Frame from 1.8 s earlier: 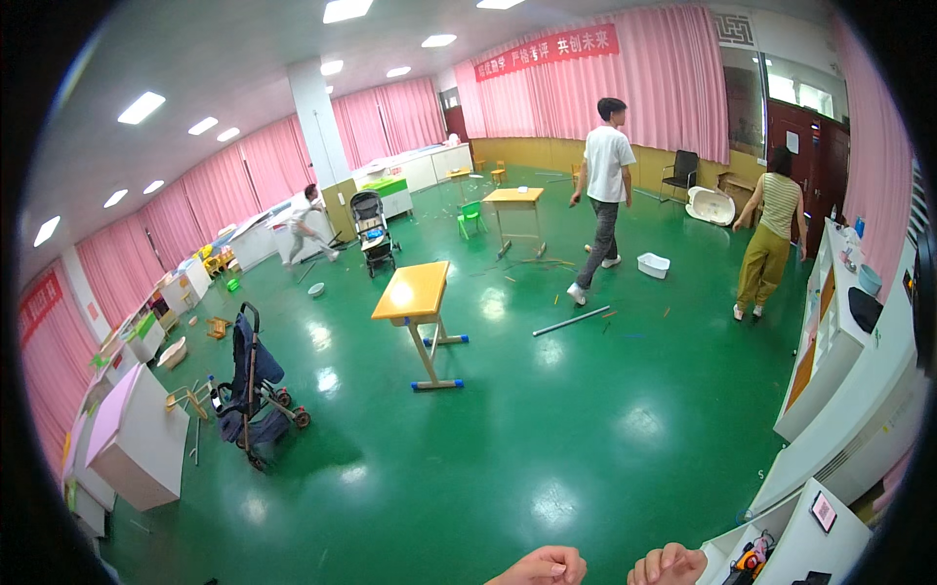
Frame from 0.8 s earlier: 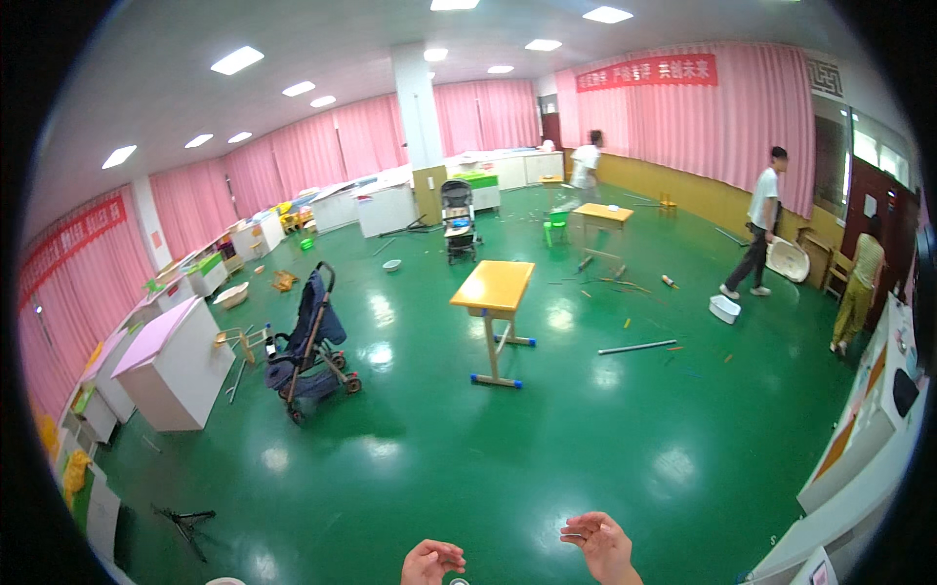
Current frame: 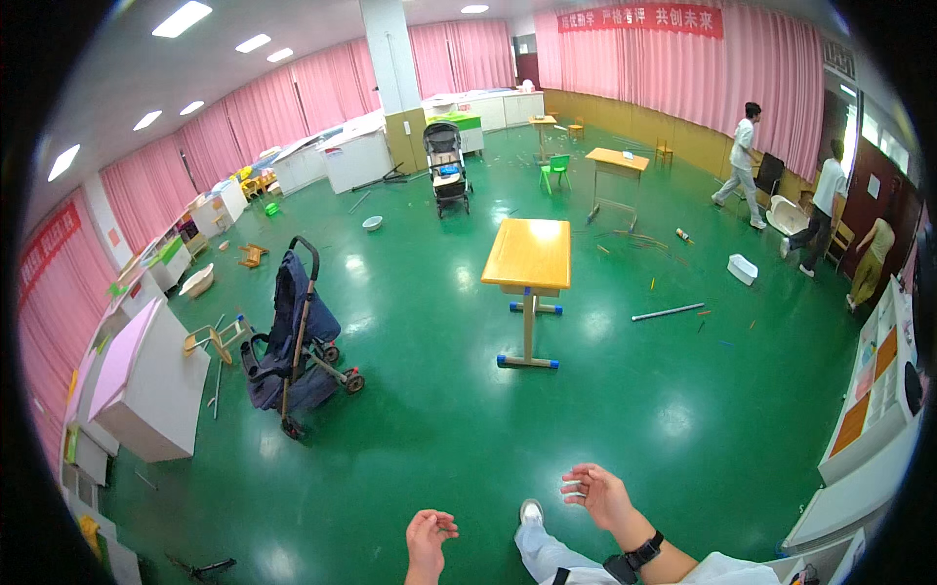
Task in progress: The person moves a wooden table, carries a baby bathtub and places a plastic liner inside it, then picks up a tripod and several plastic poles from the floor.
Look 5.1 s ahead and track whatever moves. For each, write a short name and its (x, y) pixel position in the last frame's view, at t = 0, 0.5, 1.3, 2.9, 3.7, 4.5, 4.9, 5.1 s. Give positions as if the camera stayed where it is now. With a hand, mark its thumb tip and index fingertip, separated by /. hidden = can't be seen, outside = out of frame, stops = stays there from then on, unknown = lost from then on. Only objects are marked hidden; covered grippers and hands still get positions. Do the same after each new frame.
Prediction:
yellow wooden school desk: (529, 256) (529, 256) (530, 259) (484, 259) (485, 255) (498, 227) (535, 213) (559, 202)
left hand: (430, 517)/(439, 517) (412, 363)/(418, 364) (466, 297)/(466, 317) (429, 291)/(429, 300) (430, 270)/(429, 276) (454, 223)/(452, 230) (494, 199)/(492, 205) (523, 184)/(520, 190)
right hand: (592, 471)/(576, 469) (550, 327)/(544, 329) (566, 298)/(580, 306) (530, 246)/(543, 254) (536, 254)/(541, 263) (548, 236)/(550, 249) (578, 224)/(579, 238) (600, 220)/(601, 232)

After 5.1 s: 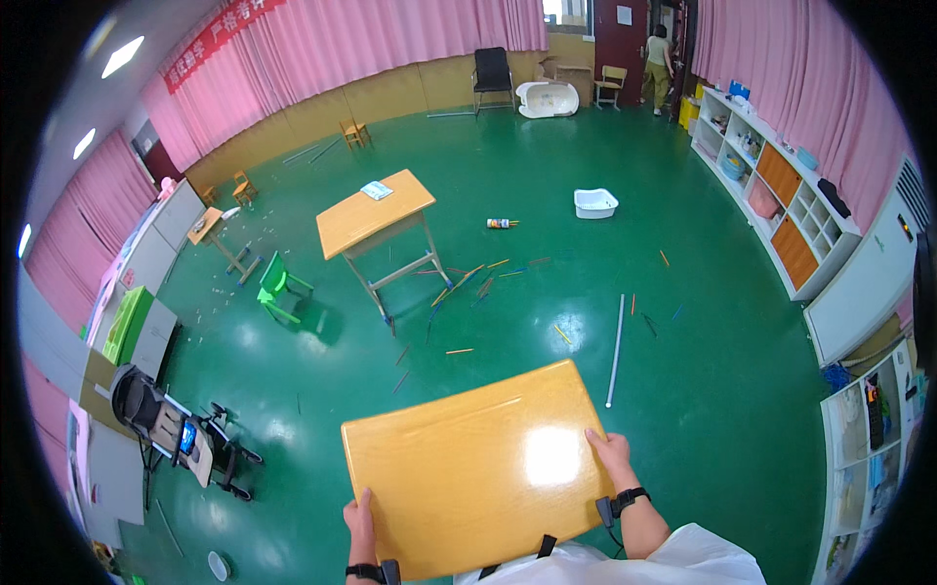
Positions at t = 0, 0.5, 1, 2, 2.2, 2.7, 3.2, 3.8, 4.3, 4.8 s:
yellow wooden school desk: (474, 468) (503, 303) (526, 206) (491, 116) (475, 108) (442, 102) (417, 94) (397, 90) stops
left hand: (365, 491)/(370, 499) (411, 299)/(411, 313) (452, 206)/(452, 217) (443, 130)/(445, 136) (434, 121)/(436, 127) (407, 111)/(409, 115) (387, 102)/(388, 106) (370, 96)/(371, 100) stops
right hand: (586, 432)/(596, 442) (601, 292)/(607, 311) (601, 199)/(609, 214) (532, 104)/(537, 111) (514, 96)/(519, 103) (476, 92)/(482, 97) (447, 86)/(452, 89) (425, 82)/(429, 86) (414, 84)/(417, 87) (413, 83)/(415, 89)

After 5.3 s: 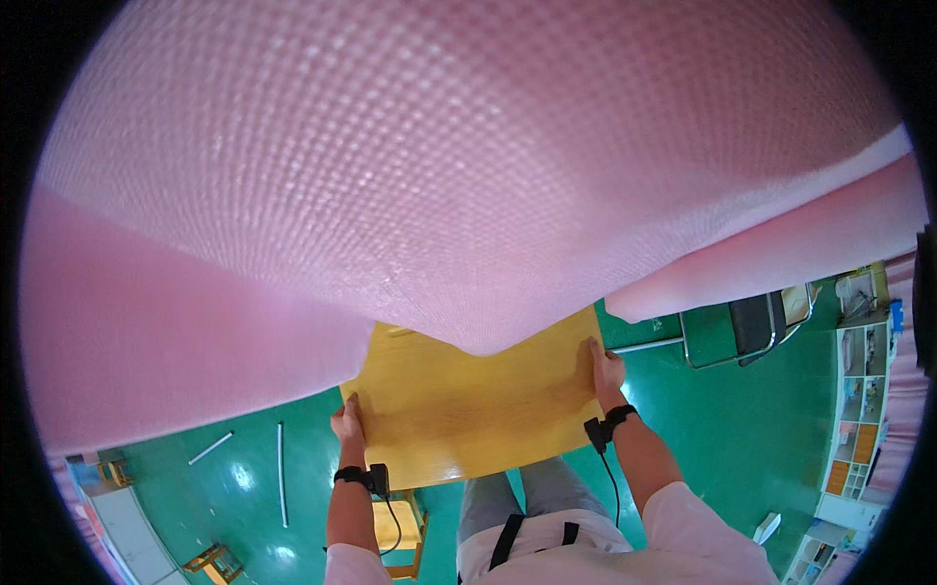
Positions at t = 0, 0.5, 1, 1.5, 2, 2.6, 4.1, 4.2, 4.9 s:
yellow wooden school desk: (474, 395) (468, 375) (474, 363) stops
left hand: (350, 398)/(355, 402) (344, 391)/(348, 402) (401, 457)/(399, 460) (566, 494)/(565, 486) outside outside outside outside outside
right hand: (589, 343)/(596, 359) (581, 337)/(591, 347) (607, 507)/(601, 504) outside outside outside outside outside outside

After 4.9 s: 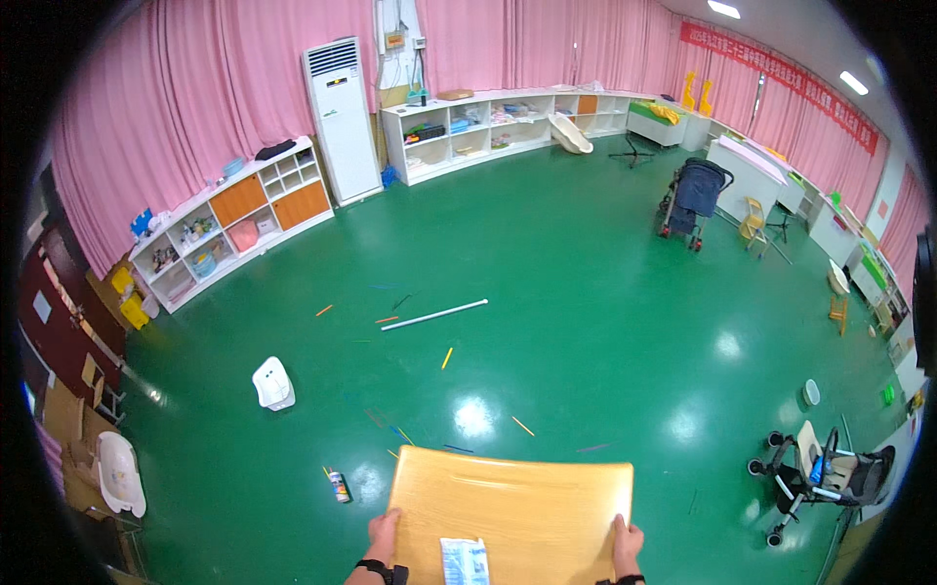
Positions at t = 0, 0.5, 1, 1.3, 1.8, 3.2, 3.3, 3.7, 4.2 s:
light wooden school desk: (509, 524) (440, 574) outside hidden hidden hidden hidden hidden hidden
blue and white plastic packet: (466, 563) outside outside hidden hidden hidden hidden hidden hidden
left hand: (399, 514)/(399, 518) (344, 583)/outside outside unknown
right hand: (621, 519)/(621, 530) (558, 494)/(570, 500) outside outside unknown

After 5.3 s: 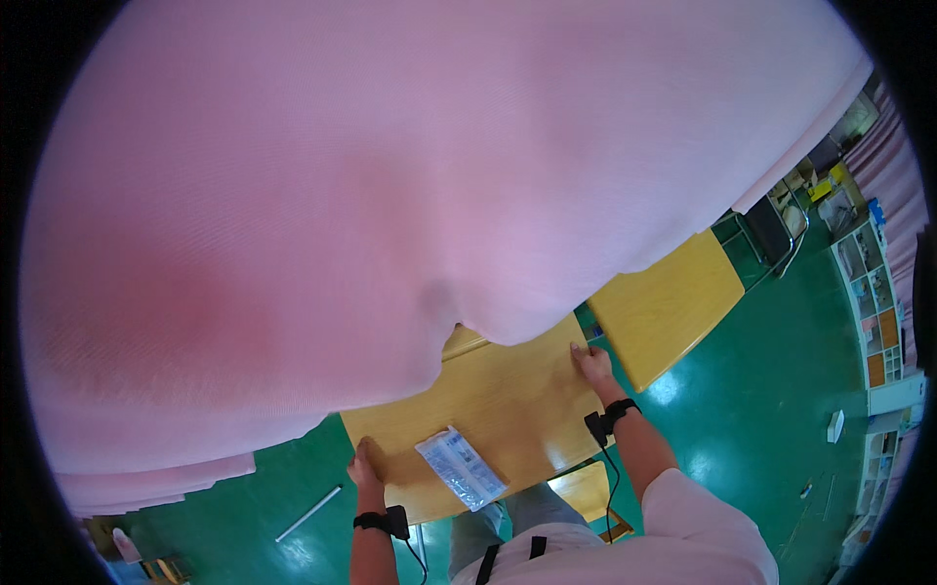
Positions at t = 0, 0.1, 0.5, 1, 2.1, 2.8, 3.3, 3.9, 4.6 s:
light wooden school desk: (476, 417) (475, 419) (471, 422) (469, 426) (444, 466) (444, 466) hidden hidden hidden
blue and white plastic packet: (461, 468) (458, 468) (450, 471) (442, 469) (453, 501) (453, 501) hidden hidden hidden
left hand: (362, 440)/(364, 441) (361, 442)/(364, 443) (355, 452)/(358, 455) (361, 453)/(365, 457) (316, 576)/(320, 575) outside outside outside unknown
right hand: (572, 345)/(585, 353) (570, 345)/(585, 352) (559, 343)/(571, 342) (602, 414)/(599, 421) (528, 563)/(520, 558) outside outside outside outside

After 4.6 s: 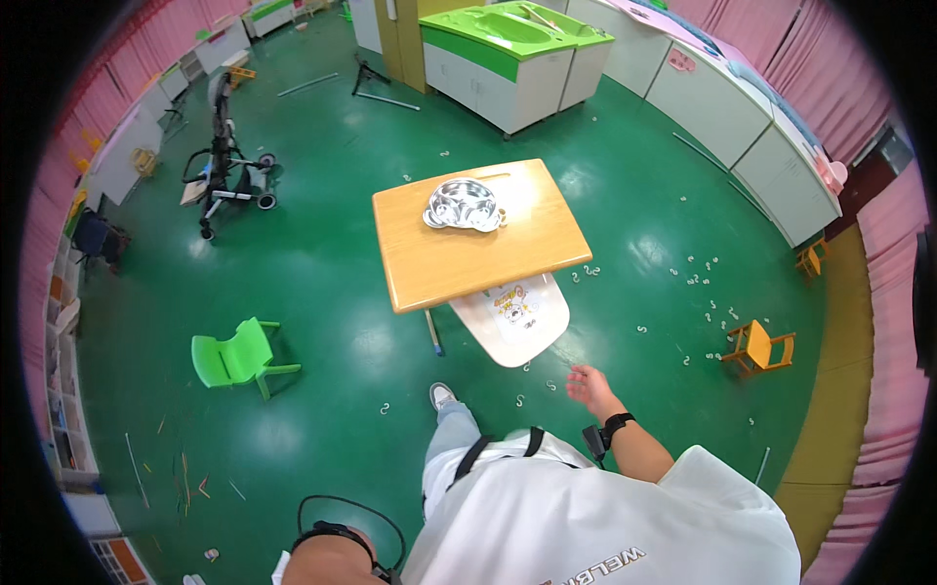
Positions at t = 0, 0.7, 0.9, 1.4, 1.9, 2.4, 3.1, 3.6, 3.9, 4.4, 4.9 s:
steel divided plate: (463, 206) (463, 206) (463, 209) (462, 217) (435, 250) (379, 276) (394, 282) (410, 279) (425, 274) (435, 269) (421, 266)
white baby bathtub with cartoon print: (511, 313) (511, 313) (511, 313) (511, 313) (511, 313) (509, 332) (503, 334) (508, 346) (527, 365) (573, 404) (621, 349)
right hand: (580, 367)/(572, 370) (490, 245)/(489, 252) (493, 244)/(490, 251) (495, 254)/(489, 257) (530, 315)/(521, 321) (529, 352)/(531, 359) (522, 362)/(519, 359) (530, 400)/(528, 388) (556, 439)/(556, 423) (576, 501)/(586, 483) (619, 473)/(629, 448)

